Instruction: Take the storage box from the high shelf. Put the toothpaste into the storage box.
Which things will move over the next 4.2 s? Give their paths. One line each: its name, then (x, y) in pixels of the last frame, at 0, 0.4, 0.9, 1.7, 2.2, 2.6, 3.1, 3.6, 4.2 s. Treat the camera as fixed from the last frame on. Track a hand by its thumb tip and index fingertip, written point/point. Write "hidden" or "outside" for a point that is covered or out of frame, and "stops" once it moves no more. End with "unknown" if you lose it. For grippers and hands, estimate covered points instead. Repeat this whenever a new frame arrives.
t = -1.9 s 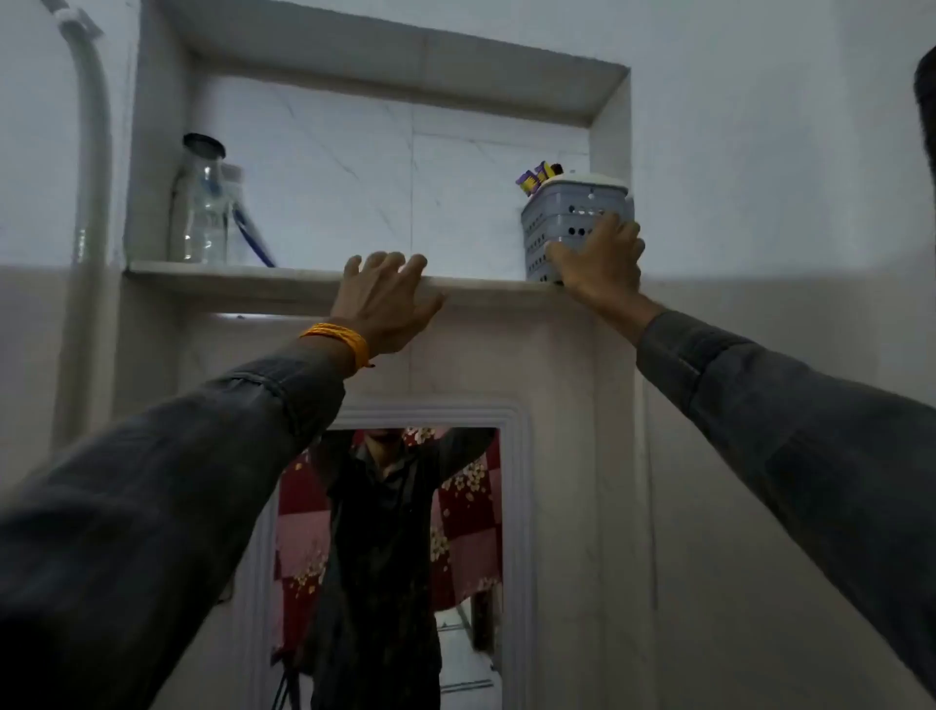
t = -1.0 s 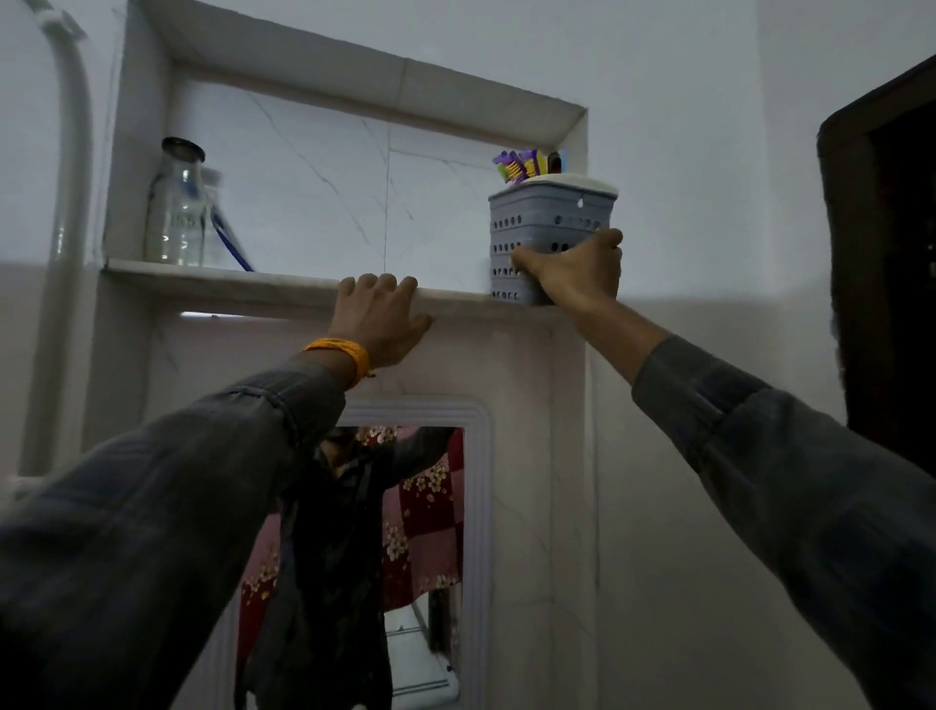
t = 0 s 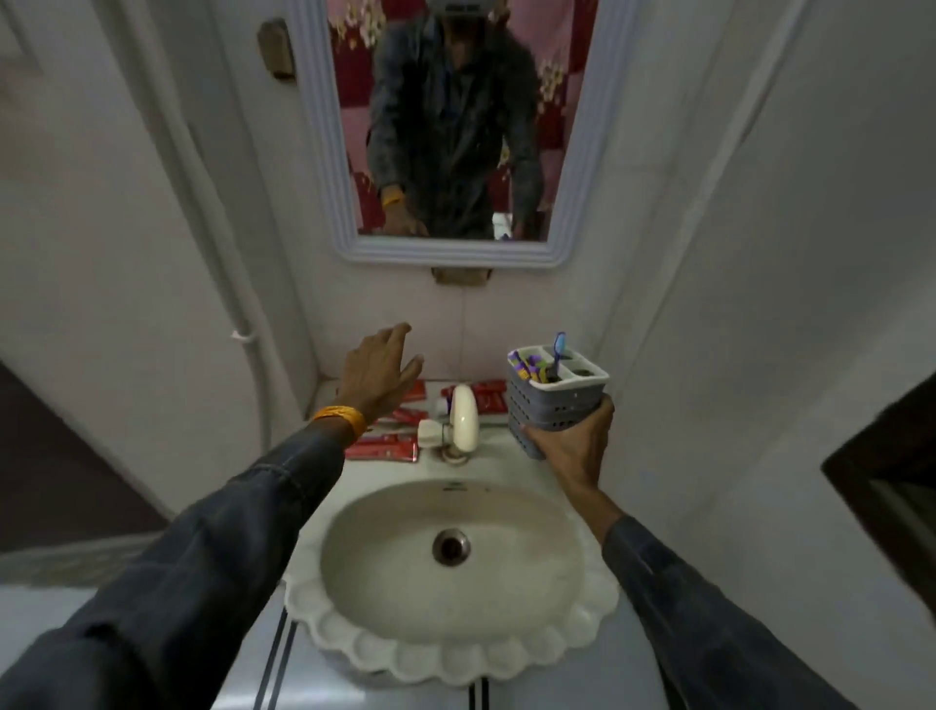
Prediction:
gray perforated storage box: (556, 398) (533, 415) (534, 427) (534, 430) (534, 431) (533, 428) stops
small red toothpaste tube: (386, 438) (386, 438) (396, 428) (492, 349) (505, 400) hidden hidden hidden hidden
slim red toothpaste tube: (408, 417) (408, 417) (408, 417) (408, 417) (408, 417) (408, 417) (408, 417) (392, 396) (495, 338)
left hand: (421, 356)/(407, 327) (391, 427)/(388, 410) (394, 458)/(398, 438) (498, 356)/(498, 346) (511, 387)/(508, 388) (466, 378)/(471, 373) (397, 404)/(395, 387) (401, 394)/(400, 381) (505, 342)/(496, 333)
right hand: (517, 428)/(589, 397) (492, 453)/(565, 422) (492, 462)/(555, 435) (493, 460)/(556, 435) (493, 461)/(557, 432) (492, 459)/(554, 430) (495, 462)/(557, 429) (494, 462)/(555, 428) (490, 455)/(554, 428)

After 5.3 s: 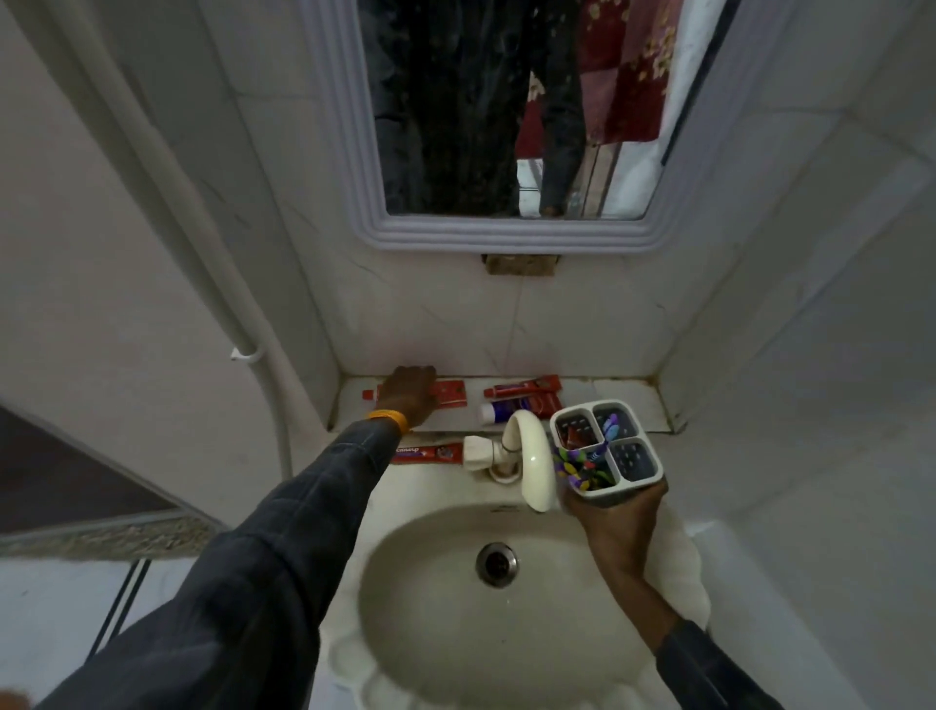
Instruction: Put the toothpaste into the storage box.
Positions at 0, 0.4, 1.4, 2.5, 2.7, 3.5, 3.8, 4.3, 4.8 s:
wide red toothpaste tube: (431, 392) (432, 389) (627, 407) (618, 415) stops
long red toothpaste tube: (427, 454) (427, 454) hidden (447, 453) (448, 453) (628, 385) (629, 415) hidden hidden
left hand: (441, 397)/(434, 385) (451, 378)/(423, 393) (608, 395)/(610, 390) (445, 455)/(442, 439) (440, 463)/(442, 442) (615, 373)/(605, 359) (617, 401)/(616, 392) (517, 396)/(507, 388) (514, 411)/(500, 395)

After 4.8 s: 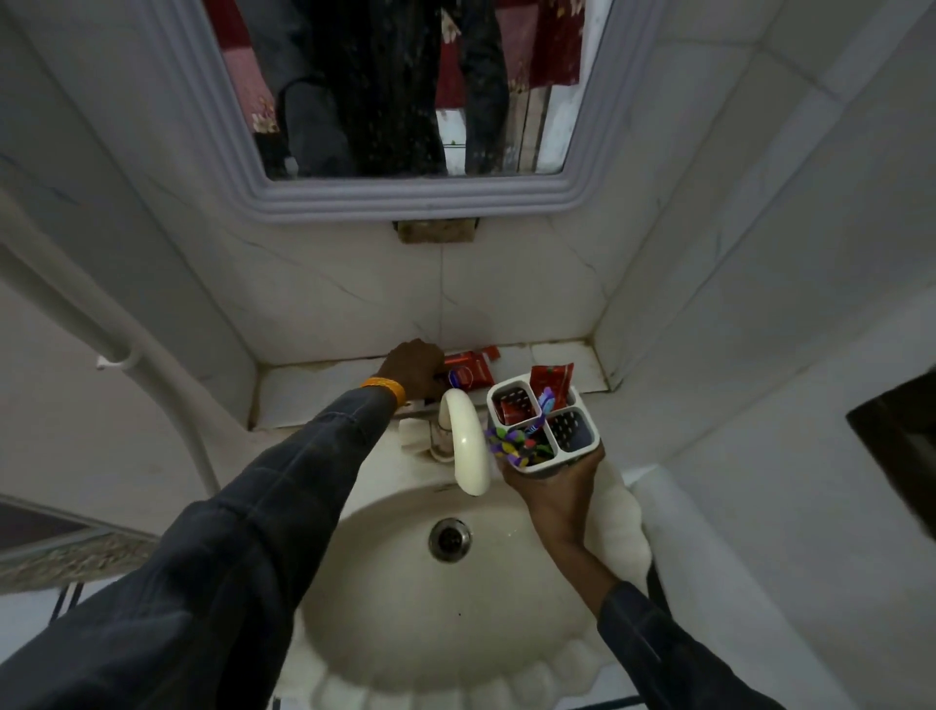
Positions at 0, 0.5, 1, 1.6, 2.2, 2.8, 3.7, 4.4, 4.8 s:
gray perforated storage box: (543, 425) (543, 428) (546, 430) (552, 442) (554, 444) (553, 439) (546, 426) (546, 427) (549, 439)
red and blue Colgate tube: (464, 375) (536, 320) (607, 354) (601, 422) (607, 438) (592, 426) (589, 441) stops
small red printed toothpaste tube: (471, 356) (471, 356) (471, 356) (471, 356) (471, 356) (471, 356) (470, 360) (499, 284) (622, 379)
left hand: (450, 389)/(436, 373) (545, 350)/(526, 293) (617, 354)/(588, 316) (584, 390)/(580, 384) (582, 404)/(574, 413) (578, 402)/(572, 388) (444, 369)/(438, 365) (506, 328)/(500, 308) (645, 428)/(643, 410)

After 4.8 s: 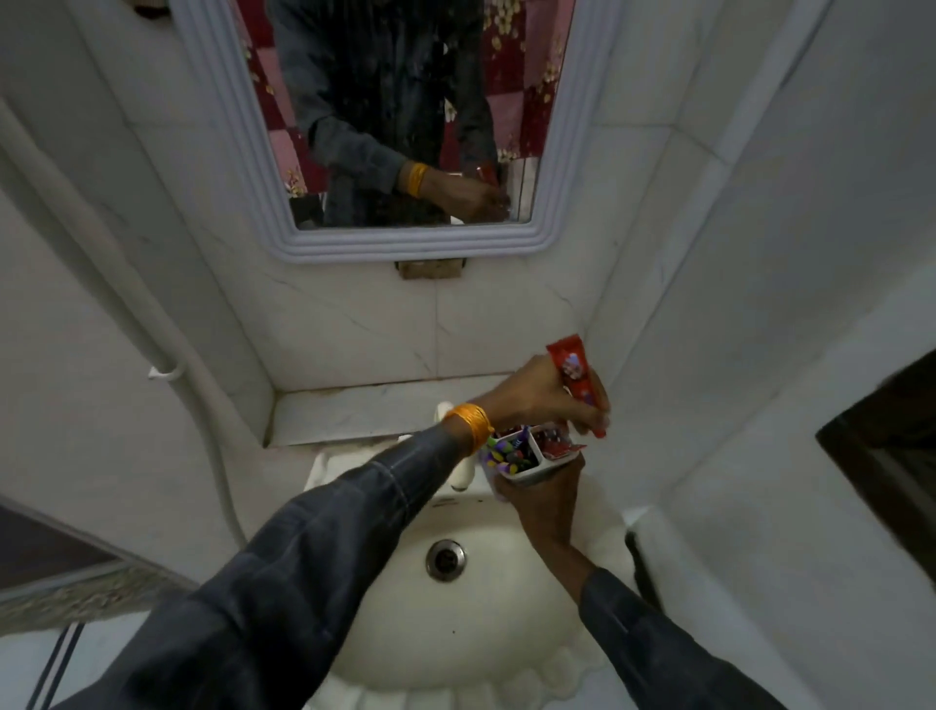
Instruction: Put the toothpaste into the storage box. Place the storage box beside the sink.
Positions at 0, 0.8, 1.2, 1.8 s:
gray perforated storage box: (532, 451) (534, 452) (534, 453) (533, 419)
small red printed toothpaste tube: (578, 381) (588, 402) (583, 418) (568, 413)
left hand: (601, 424)/(600, 410) (588, 423)/(573, 412) (581, 426)/(580, 416) (453, 357)/(444, 337)

